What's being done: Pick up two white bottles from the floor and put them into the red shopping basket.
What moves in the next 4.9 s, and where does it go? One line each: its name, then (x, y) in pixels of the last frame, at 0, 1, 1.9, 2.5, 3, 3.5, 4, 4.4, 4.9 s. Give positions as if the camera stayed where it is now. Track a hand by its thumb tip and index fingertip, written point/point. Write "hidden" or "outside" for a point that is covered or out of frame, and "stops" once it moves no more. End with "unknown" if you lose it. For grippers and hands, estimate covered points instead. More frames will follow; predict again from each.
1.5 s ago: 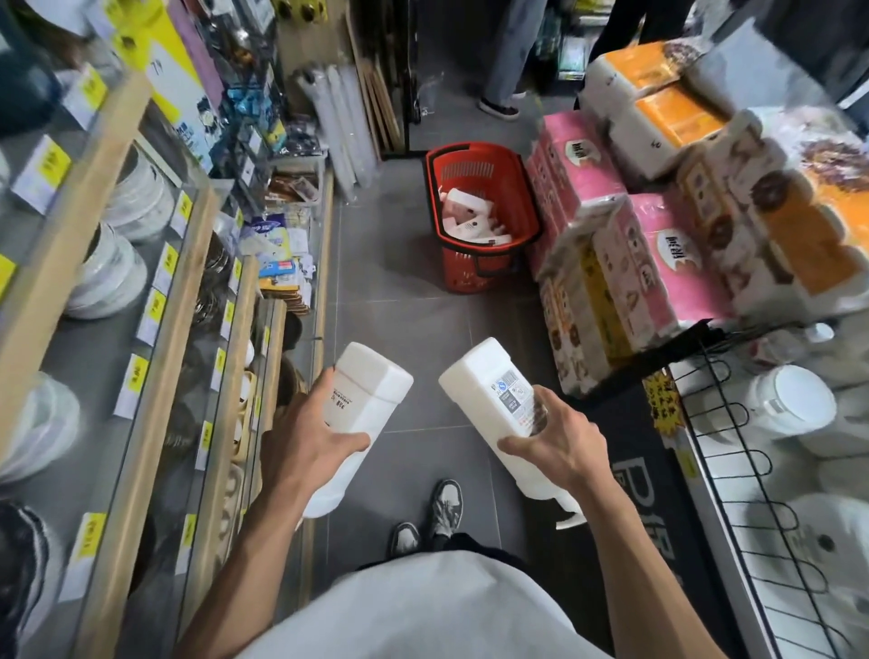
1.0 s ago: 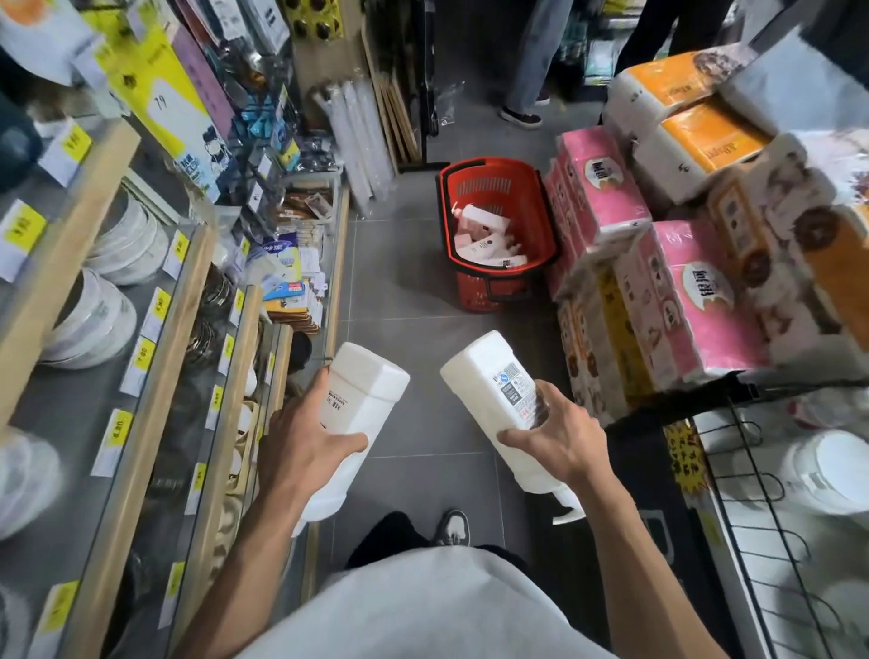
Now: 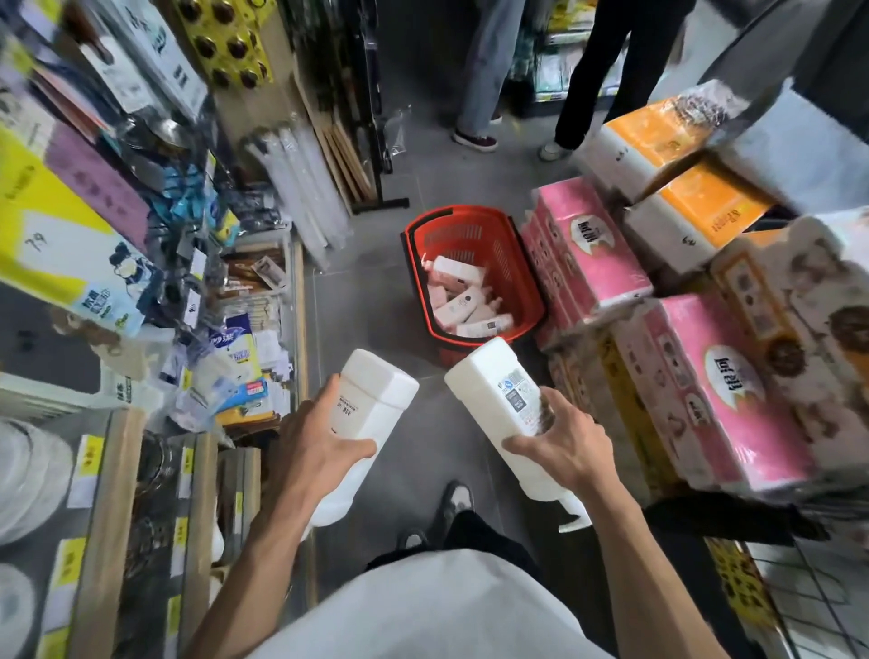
white pump bottle: (356, 432) (351, 257) (410, 163) (464, 136) (494, 136) (485, 207) (467, 254) (464, 273) (462, 282)
white pump bottle: (511, 419) (479, 258) (500, 208) (529, 194) (514, 203) (495, 250) (479, 288) (477, 300) (472, 306)
left hand: (372, 449)/(344, 383) (366, 246)/(343, 203) (416, 154)/(419, 121) (465, 124)/(484, 104) (493, 122)/(524, 106) (487, 198)/(506, 185) (471, 251)/(484, 236) (469, 270)/(482, 255) (465, 280)/(476, 261)
right hand: (506, 441)/(531, 392) (472, 253)/(494, 230) (488, 194)/(514, 187) (515, 169)/(547, 177) (503, 174)/(527, 190) (490, 226)/(507, 241) (477, 267)/(486, 283) (476, 278)/(481, 298) (468, 286)/(486, 308)

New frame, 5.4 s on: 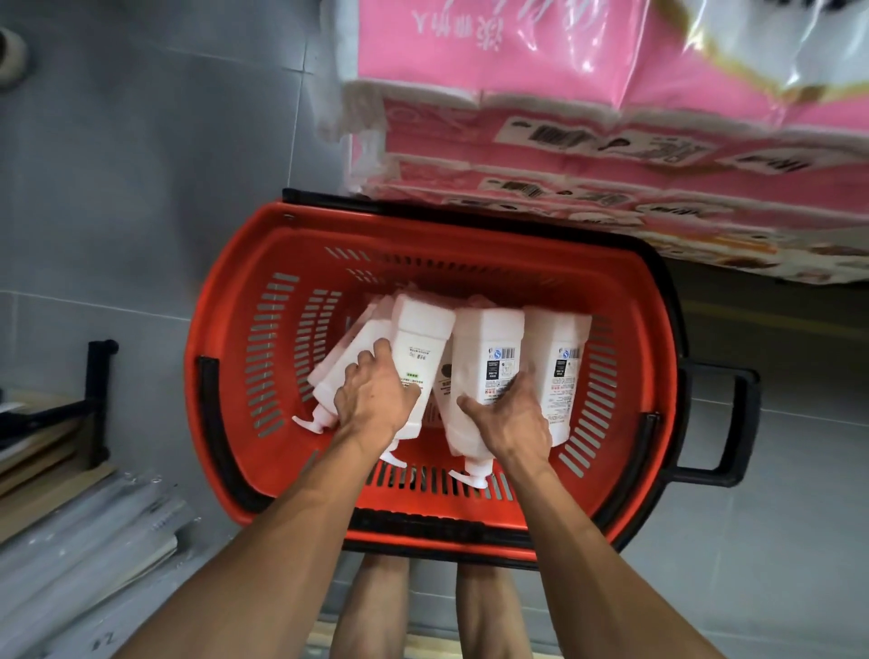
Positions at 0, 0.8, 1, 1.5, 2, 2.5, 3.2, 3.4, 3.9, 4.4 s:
white pump bottle: (414, 364) (409, 387) (409, 387) (409, 387) hidden hidden hidden hidden hidden hidden
white pump bottle: (485, 378) (464, 387) (464, 387) (464, 387) (464, 387) hidden hidden hidden hidden hidden
left hand: (416, 385)/(383, 351) (491, 421)/(460, 334) (625, 529)/(599, 359) unknown
right hand: (457, 396)/(517, 376) (602, 468)/(627, 402) (739, 561)/(759, 458) unknown

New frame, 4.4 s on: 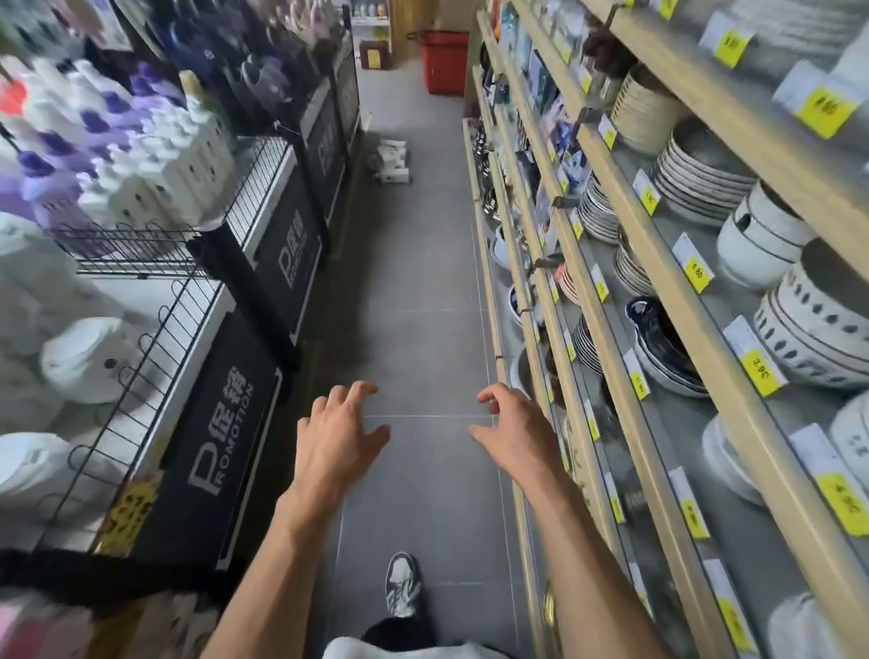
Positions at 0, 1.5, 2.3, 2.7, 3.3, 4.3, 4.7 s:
left hand: (386, 424)/(370, 381) (371, 207)/(361, 187) (351, 140)/(345, 126) (359, 113)/(353, 98) (350, 85)/(345, 72) (358, 58)/(353, 45) (368, 48)/(364, 36)
right hand: (475, 429)/(479, 401) (432, 207)/(433, 193) (408, 145)/(410, 134) (410, 115)/(413, 105) (396, 88)/(399, 78) (410, 56)/(412, 48) (408, 49)/(410, 42)

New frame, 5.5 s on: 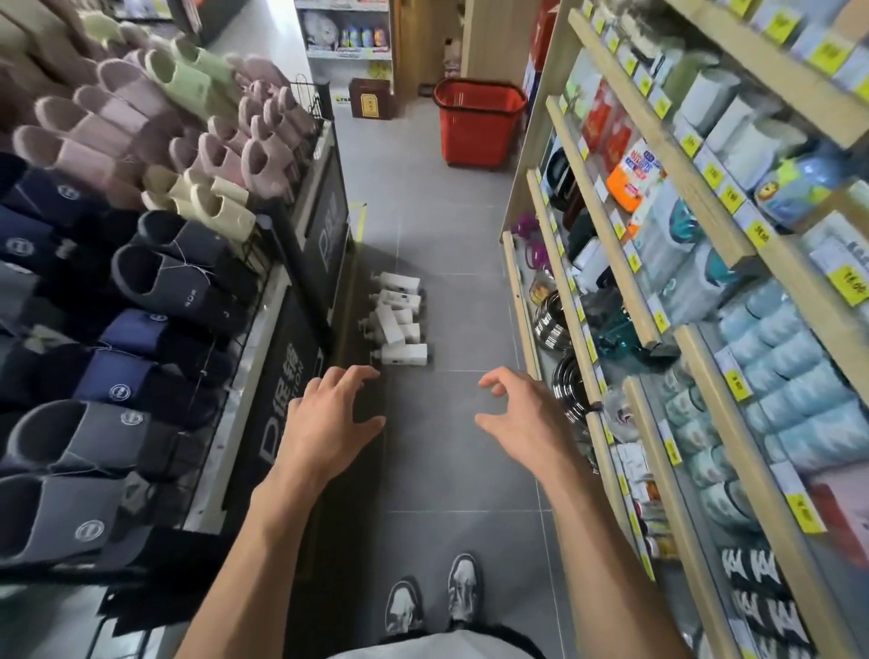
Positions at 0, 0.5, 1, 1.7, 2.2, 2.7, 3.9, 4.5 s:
left hand: (384, 412)/(373, 363) (414, 360)/(403, 317) (401, 275)/(389, 240) (400, 223)/(391, 197) (414, 195)/(403, 171) (417, 162)/(405, 142) (401, 172)/(386, 163) (402, 214)/(389, 207)
right hand: (480, 414)/(482, 384) (503, 343)/(503, 319) (484, 268)/(486, 245) (473, 215)/(474, 199) (485, 178)/(482, 165) (482, 149)/(479, 137) (434, 155)/(427, 148) (414, 205)/(410, 199)

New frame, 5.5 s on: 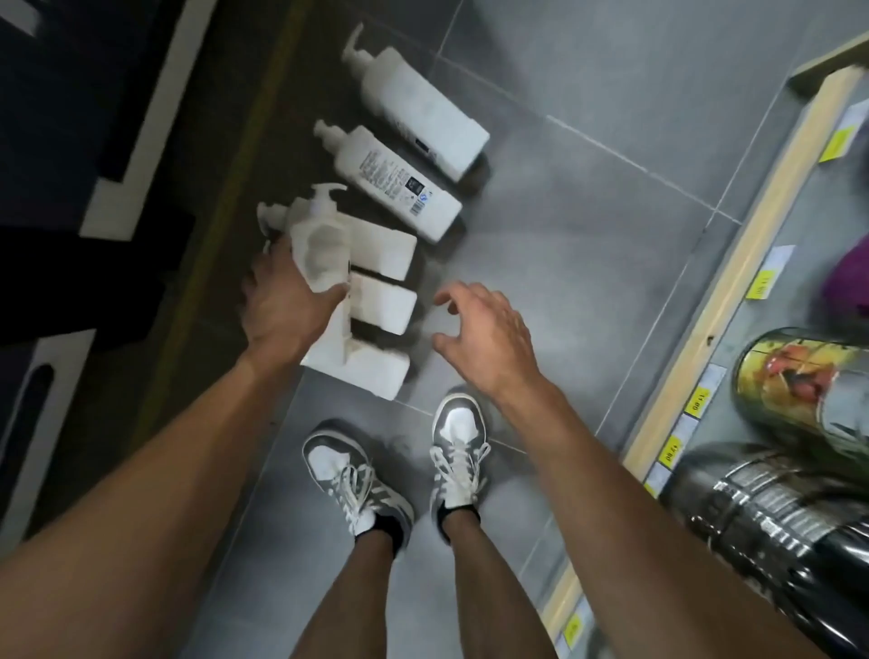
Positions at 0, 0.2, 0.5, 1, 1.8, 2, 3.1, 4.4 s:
white pump bottle: (323, 279) (323, 276) (317, 280) (241, 329) (29, 473) outside hidden hidden
white pump bottle: (358, 363) (358, 363) (358, 363) (345, 352) (336, 373) (245, 572) hidden hidden
left hand: (348, 287)/(287, 242) (365, 289)/(287, 245) (342, 290)/(282, 249) (259, 351)/(201, 303) outside unknown
right hand: (436, 335)/(438, 299) (421, 339)/(423, 308) (392, 355)/(388, 330) (329, 378)/(333, 328) (296, 469)/(349, 383) outside unknown

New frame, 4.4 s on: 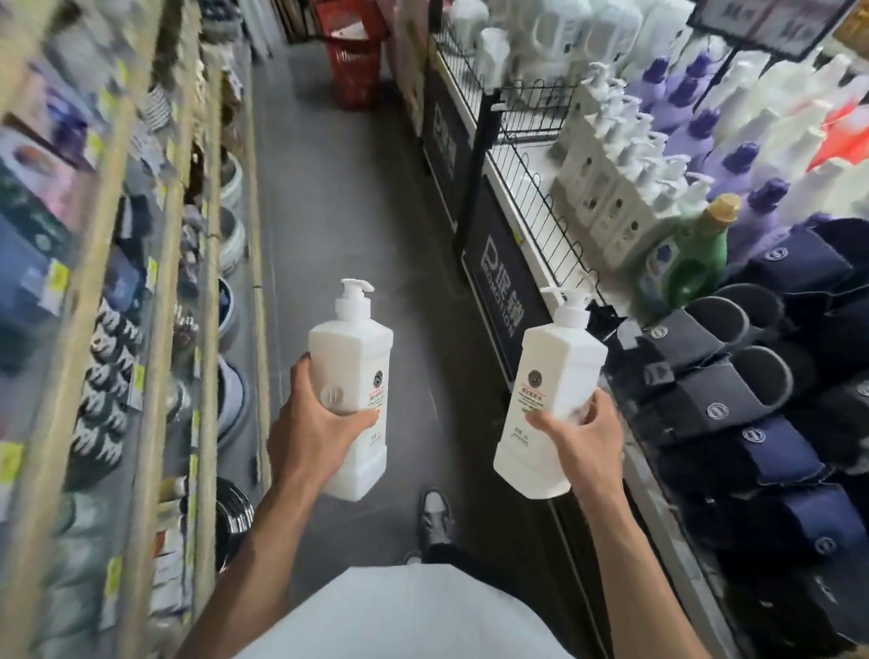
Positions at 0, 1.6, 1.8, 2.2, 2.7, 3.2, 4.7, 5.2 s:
white pump bottle: (350, 404) hidden (302, 93) (302, 80) (254, 41) (248, 14) outside outside
white pump bottle: (550, 408) (398, 102) (402, 95) (394, 80) (350, 48) (331, 20) outside outside
right hand: (529, 417)/(570, 392) (385, 115)/(418, 107) (393, 103)/(415, 95) (385, 89)/(406, 78) (342, 57)/(363, 44) (324, 30)/(344, 18) outside outside

